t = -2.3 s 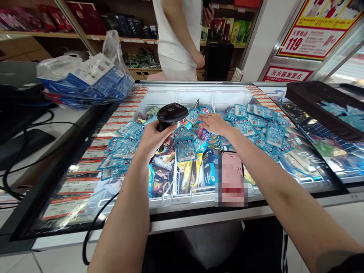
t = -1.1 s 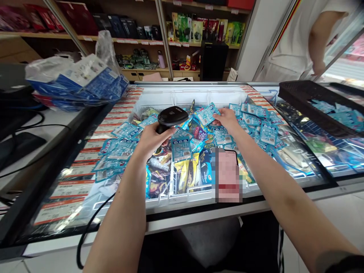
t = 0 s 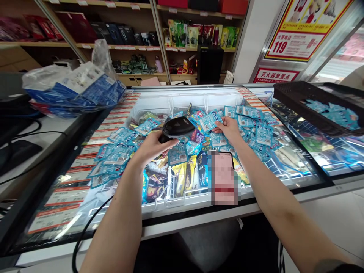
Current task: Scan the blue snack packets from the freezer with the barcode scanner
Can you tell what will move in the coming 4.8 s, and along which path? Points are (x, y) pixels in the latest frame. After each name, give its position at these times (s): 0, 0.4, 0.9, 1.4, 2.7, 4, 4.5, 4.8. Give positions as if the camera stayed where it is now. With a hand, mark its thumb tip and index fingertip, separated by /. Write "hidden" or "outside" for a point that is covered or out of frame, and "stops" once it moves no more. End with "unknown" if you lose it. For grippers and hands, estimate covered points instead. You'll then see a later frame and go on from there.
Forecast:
black barcode scanner: (177, 127) (179, 129) (182, 132) (181, 131) (161, 118) (167, 121) (178, 128) (178, 128)
blue snack packet: (210, 121) (211, 121) (211, 120) (211, 120) (232, 111) stops
left hand: (179, 142)/(171, 146) (179, 143)/(172, 145) (182, 147)/(175, 149) (182, 146)/(175, 149) (167, 132)/(164, 132) (171, 135)/(166, 138) (178, 143)/(172, 145) (179, 143)/(172, 146)
right hand: (215, 122)/(218, 121) (215, 121)/(218, 121) (215, 120)/(218, 122) (215, 120)/(218, 121) (237, 115)/(240, 111) (212, 122)/(218, 123) (215, 118)/(221, 120) (216, 117)/(223, 120)

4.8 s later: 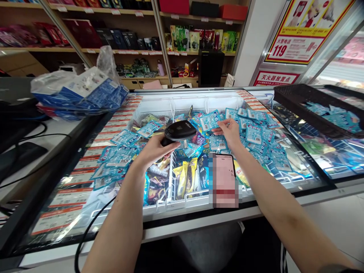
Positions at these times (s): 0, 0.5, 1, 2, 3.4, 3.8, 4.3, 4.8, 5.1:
black barcode scanner: (180, 130) (180, 131) (175, 127) (162, 121) (168, 125) (175, 128) (183, 132) stops
blue snack packet: (210, 121) (212, 120) (220, 115) (228, 124) (228, 124) hidden hidden hidden hidden
blue snack packet: hidden hidden hidden (213, 129) (212, 135) (214, 125) (215, 123) stops
left hand: (181, 146)/(173, 149) (181, 146)/(173, 149) (177, 141)/(171, 146) (167, 134)/(164, 137) (172, 138)/(167, 142) (177, 142)/(172, 145) (183, 147)/(177, 148) stops
right hand: (217, 119)/(224, 122) (219, 120)/(225, 122) (227, 117)/(234, 114) (211, 128)/(207, 125) (209, 129)/(216, 132) (216, 123)/(221, 123) (217, 123)/(222, 123) stops

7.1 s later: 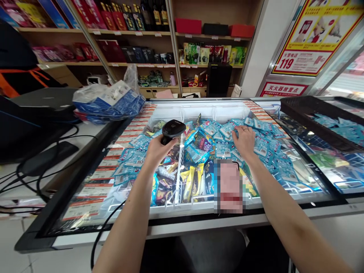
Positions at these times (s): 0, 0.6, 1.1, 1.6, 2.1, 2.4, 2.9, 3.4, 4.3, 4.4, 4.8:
black barcode scanner: hidden (98, 151) (122, 144) (143, 138) (161, 134) (164, 133) (168, 130) (188, 134) (191, 133) stops
pile of blue snack packets: (133, 158) (133, 158) (129, 161) (158, 151) (187, 147) (197, 148) stops
blue snack packet: hidden hidden hidden hidden hidden (201, 131) (211, 126) (223, 126) (219, 129) stops
right hand: (233, 132)/(234, 129) (175, 147)/(174, 137) (135, 157)/(142, 141) (160, 152)/(166, 138) (197, 135)/(200, 128) (197, 136)/(205, 129) (217, 124)/(217, 125) (227, 130)/(227, 126) (222, 134)/(224, 132) stops

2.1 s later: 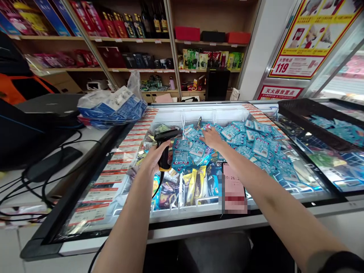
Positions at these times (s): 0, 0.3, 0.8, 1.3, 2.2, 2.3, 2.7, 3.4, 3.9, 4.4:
black barcode scanner: (166, 137) (169, 137) (172, 134) (192, 137) (195, 136) (195, 136) (195, 135) (176, 132) (173, 132) (179, 134)
pile of blue snack packets: (191, 149) (201, 150) stops
blue snack packet: hidden (204, 134) (214, 129) (226, 128) (222, 132) (222, 132) (220, 133) (239, 128) (236, 131) (236, 131)
left hand: (173, 142)/(172, 145) (175, 143)/(174, 143) (178, 142)/(176, 142) (193, 148)/(189, 150) (196, 147)/(189, 153) (197, 147)/(190, 152) (197, 147)/(190, 152) (181, 142)/(177, 145) (178, 142)/(175, 144) (182, 144)/(177, 147)
right hand: (200, 138)/(202, 131) (199, 139)/(207, 132) (218, 127)/(219, 128) (228, 133)/(229, 128) (225, 136)/(226, 134) (225, 136)/(225, 134) (223, 137)/(224, 135) (242, 134)/(244, 127) (224, 138)/(221, 135) (206, 149)/(206, 148)

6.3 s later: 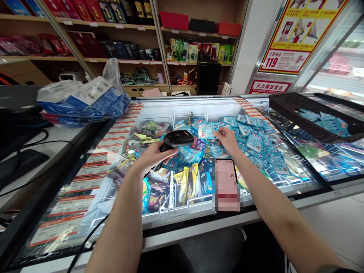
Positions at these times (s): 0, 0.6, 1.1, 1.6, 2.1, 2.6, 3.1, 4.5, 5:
black barcode scanner: (177, 139) (170, 133) (164, 130) (162, 129) (162, 129) (165, 131) (171, 136) (166, 131) (157, 128)
blue snack packet: (207, 131) (221, 124) (221, 125) (220, 126) (220, 126) (220, 126) hidden hidden hidden
blue snack packet: hidden hidden (199, 126) (199, 126) (195, 126) (192, 126) (205, 131) (220, 125) (222, 126)
left hand: (179, 151)/(173, 157) (173, 143)/(168, 148) (169, 141)/(164, 145) (167, 141)/(163, 145) (166, 142)/(162, 147) (167, 142)/(163, 148) (174, 147)/(168, 152) (169, 144)/(164, 150) (162, 140)/(157, 144)
right hand: (213, 131)/(217, 133) (224, 125)/(227, 125) (225, 127)/(228, 122) (217, 129)/(214, 126) (188, 132)/(196, 133) (197, 127)/(200, 126) (214, 127)/(214, 124) (228, 123)/(228, 119) (228, 128)/(231, 122)

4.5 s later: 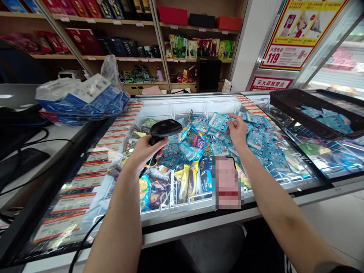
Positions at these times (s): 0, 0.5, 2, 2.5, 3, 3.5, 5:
black barcode scanner: (166, 129) (156, 126) (156, 126) (169, 131) (175, 135) (178, 137) (148, 126)
blue snack packet: hidden hidden (202, 129) (212, 124) (211, 126) (210, 127) (213, 128)
left hand: (169, 142)/(163, 147) (161, 138)/(157, 142) (160, 138)/(156, 143) (171, 144)/(166, 149) (177, 149)/(170, 154) (178, 151)/(171, 156) (155, 137)/(151, 141)
right hand: (228, 120)/(228, 117) (228, 125)/(231, 119) (200, 126)/(206, 127) (217, 124)/(219, 126) (216, 125)/(217, 128) (215, 126)/(217, 129) (180, 147)/(170, 143)

